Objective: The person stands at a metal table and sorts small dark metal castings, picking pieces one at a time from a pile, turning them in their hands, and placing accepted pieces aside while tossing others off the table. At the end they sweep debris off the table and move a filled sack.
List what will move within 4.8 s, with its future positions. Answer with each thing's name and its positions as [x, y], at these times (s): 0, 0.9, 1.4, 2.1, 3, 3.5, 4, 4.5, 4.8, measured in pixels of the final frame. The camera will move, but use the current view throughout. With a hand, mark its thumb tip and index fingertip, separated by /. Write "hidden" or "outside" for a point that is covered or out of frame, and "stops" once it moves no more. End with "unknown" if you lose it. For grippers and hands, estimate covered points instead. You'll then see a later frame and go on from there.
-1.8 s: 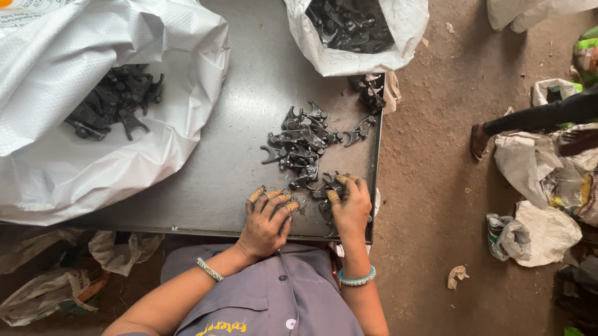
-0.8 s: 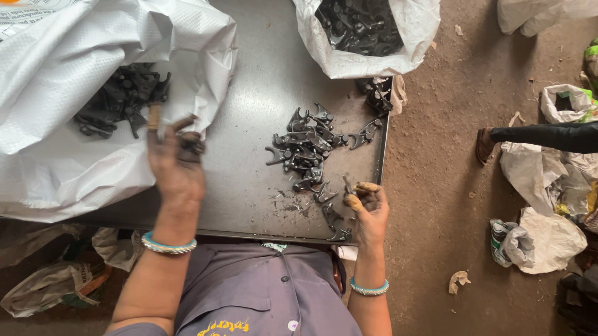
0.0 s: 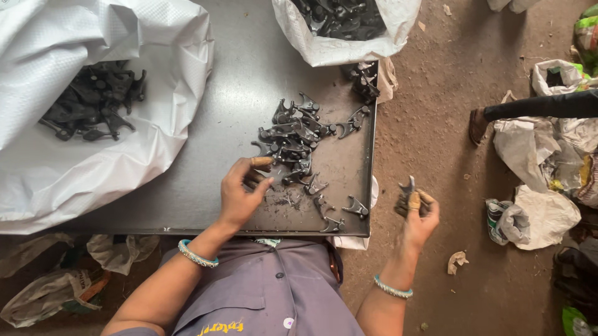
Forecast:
dark forked metal casting: [322, 204] [310, 199] [300, 198] [303, 199] hidden hidden hidden hidden hidden
dark forked metal casting: [313, 186] [313, 186] [313, 186] [313, 186] [313, 186] [322, 190] [408, 200] hidden hidden
left hand: [273, 180]/[269, 161] [295, 188]/[300, 180] [302, 191]/[303, 190] [306, 200]/[304, 193] [290, 192]/[295, 174] [288, 187]/[292, 174] [292, 196]/[292, 181] [278, 185]/[275, 168] [271, 187]/[270, 172]
right hand: [417, 191]/[420, 188] [339, 201]/[344, 185] [334, 197]/[327, 189] [337, 199]/[327, 194] [349, 192]/[363, 189] [331, 191]/[349, 181] [406, 198]/[419, 198] [309, 200]/[306, 191] [306, 201]/[298, 190]

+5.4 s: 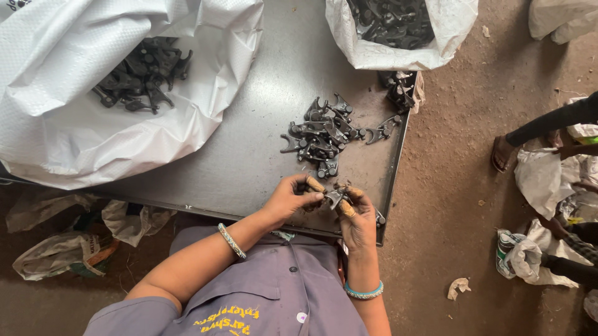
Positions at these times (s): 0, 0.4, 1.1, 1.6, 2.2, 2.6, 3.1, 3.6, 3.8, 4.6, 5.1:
left hand: [321, 195]/[321, 190] [317, 186]/[318, 190] [318, 201]/[318, 195] [318, 200]/[317, 182] [316, 201]/[318, 186] [314, 198]/[315, 187] [318, 203]/[318, 195] [319, 210]/[322, 201] [319, 206]/[319, 194] [320, 203]/[317, 185] [313, 198]/[311, 195]
right hand: [345, 204]/[351, 189] [341, 202]/[342, 190] [337, 209]/[349, 190] [336, 211]/[346, 190] [335, 212]/[348, 189] [335, 215]/[349, 192] [333, 213]/[344, 191] [335, 213]/[348, 191] [335, 213]/[347, 190] [337, 208]/[343, 191] [330, 205]/[329, 193]

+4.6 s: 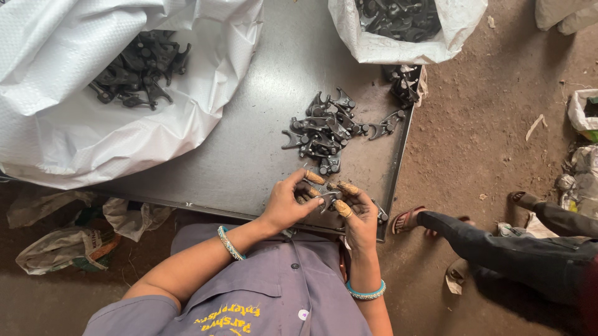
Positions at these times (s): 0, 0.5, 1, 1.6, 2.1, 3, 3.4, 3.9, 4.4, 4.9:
dark forked metal casting: [328, 196] [325, 196] [312, 175] [314, 184] [314, 184] [373, 196] hidden hidden hidden hidden
dark forked metal casting: [329, 165] [329, 165] [329, 165] [329, 165] [329, 165] [329, 165] [329, 165] [331, 165] [341, 188] [422, 205]
dark forked metal casting: hidden hidden hidden hidden hidden hidden [310, 152] [306, 164] [311, 174] [309, 178]
left hand: [321, 200]/[319, 182] [315, 194]/[312, 191] [295, 167]/[297, 172] [304, 186]/[304, 172] [299, 174]/[306, 181] [313, 184]/[312, 172] [311, 165]/[313, 151] [293, 165]/[294, 160] [308, 187]/[305, 173] [302, 181]/[295, 171]
right hand: [339, 205]/[345, 187] [332, 201]/[330, 189] [315, 190]/[331, 162] [317, 197]/[332, 176] [321, 198]/[329, 179] [376, 201]/[386, 199] [425, 202]/[444, 210] [328, 171]/[353, 162] [343, 197]/[361, 188] [410, 200]/[426, 201]

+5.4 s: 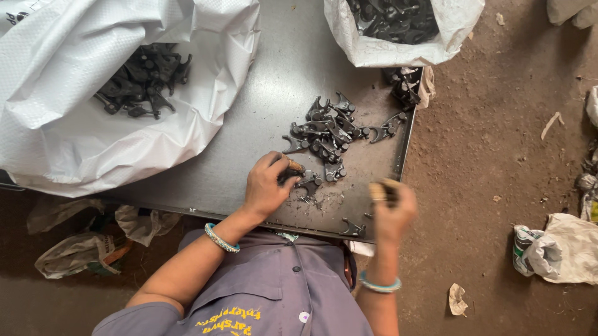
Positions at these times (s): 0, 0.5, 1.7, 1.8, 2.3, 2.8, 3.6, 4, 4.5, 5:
dark forked metal casting: [334, 172] [334, 172] [344, 172] [345, 171] [342, 194] [352, 201] hidden hidden hidden hidden
dark forked metal casting: hidden hidden hidden hidden [329, 151] [329, 151] [329, 151] [346, 161] [344, 193] hidden
dark forked metal casting: [290, 174] [293, 171] [304, 174] [305, 174] [311, 182] [311, 184] [300, 171] [296, 169] [306, 176] [303, 171]
left hand: [298, 179]/[289, 166] [295, 180]/[294, 165] [303, 185]/[299, 168] [300, 184]/[297, 168] [326, 191]/[330, 172] [331, 196]/[329, 187] [307, 177]/[305, 163] [306, 174]/[305, 161] [324, 184]/[324, 174] [303, 176]/[307, 158]
right hand: [373, 186]/[384, 183] [341, 190]/[347, 187] [334, 179]/[354, 164] [336, 175]/[353, 162] [354, 203]/[361, 190] [362, 203]/[364, 196] [338, 168]/[350, 154] [348, 172]/[362, 160] [358, 191]/[355, 184] [438, 205]/[448, 203]

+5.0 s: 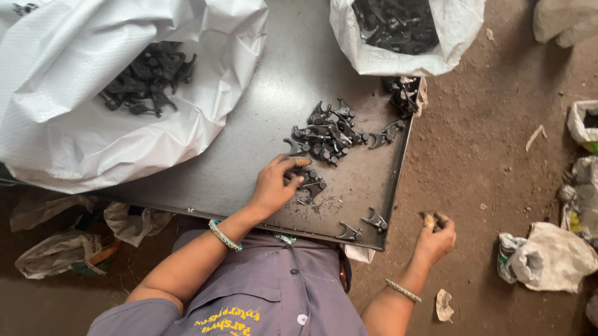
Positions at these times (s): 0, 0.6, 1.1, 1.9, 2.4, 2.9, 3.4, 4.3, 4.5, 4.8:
dark forked metal casting: [315, 186] [318, 192] [352, 198] hidden hidden hidden hidden hidden hidden hidden
dark forked metal casting: [301, 175] [305, 174] [307, 176] [318, 185] [383, 193] [410, 214] hidden hidden hidden hidden
dark forked metal casting: hidden hidden hidden hidden hidden [327, 153] [325, 162] [387, 196] [434, 217] [403, 213]
left hand: [301, 180]/[305, 161] [291, 174]/[295, 159] [306, 186]/[310, 166] [296, 175]/[295, 161] [292, 170]/[298, 151] [301, 155]/[311, 123] [300, 165]/[305, 132] [303, 181]/[301, 156] [312, 165]/[306, 148] [321, 152]/[307, 146]
right hand: [430, 212]/[440, 210] [317, 201]/[330, 180] [364, 196]/[360, 192] [390, 200]/[404, 196] [374, 192]/[379, 185] [435, 202]/[444, 201] [313, 171]/[330, 162] [397, 202]/[393, 197] [435, 213]/[439, 214] [439, 213]/[445, 219]

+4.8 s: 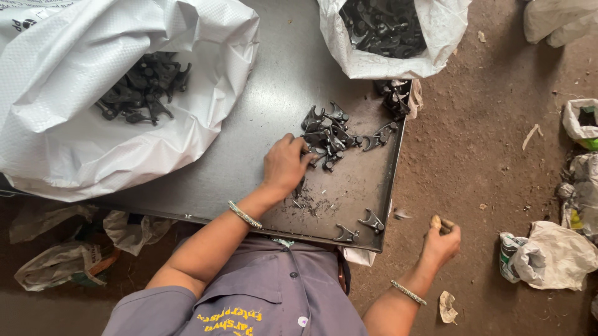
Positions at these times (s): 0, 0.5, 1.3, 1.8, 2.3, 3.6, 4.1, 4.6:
dark forked metal casting: [306, 152] [307, 172] [428, 221] hidden hidden hidden hidden hidden
dark forked metal casting: hidden hidden [316, 159] [317, 164] [334, 199] hidden hidden hidden
dark forked metal casting: hidden hidden [330, 160] [330, 160] [330, 160] [329, 169] [338, 194] [388, 200]
dark forked metal casting: hidden [286, 155] [288, 159] [289, 159] [297, 157] [300, 157] stops
left hand: [316, 156]/[303, 151] [296, 158]/[296, 164] [282, 159]/[274, 133] [289, 184]/[285, 149] [301, 196]/[301, 159] [299, 191]/[305, 168] [306, 192]/[310, 171] [307, 194]/[311, 171]
right hand: [436, 214]/[443, 219] [329, 184]/[328, 174] [422, 210]/[437, 213] [306, 177]/[312, 164] [331, 209]/[339, 204] [319, 173]/[330, 158] [344, 203]/[349, 198] [393, 206]/[398, 204]

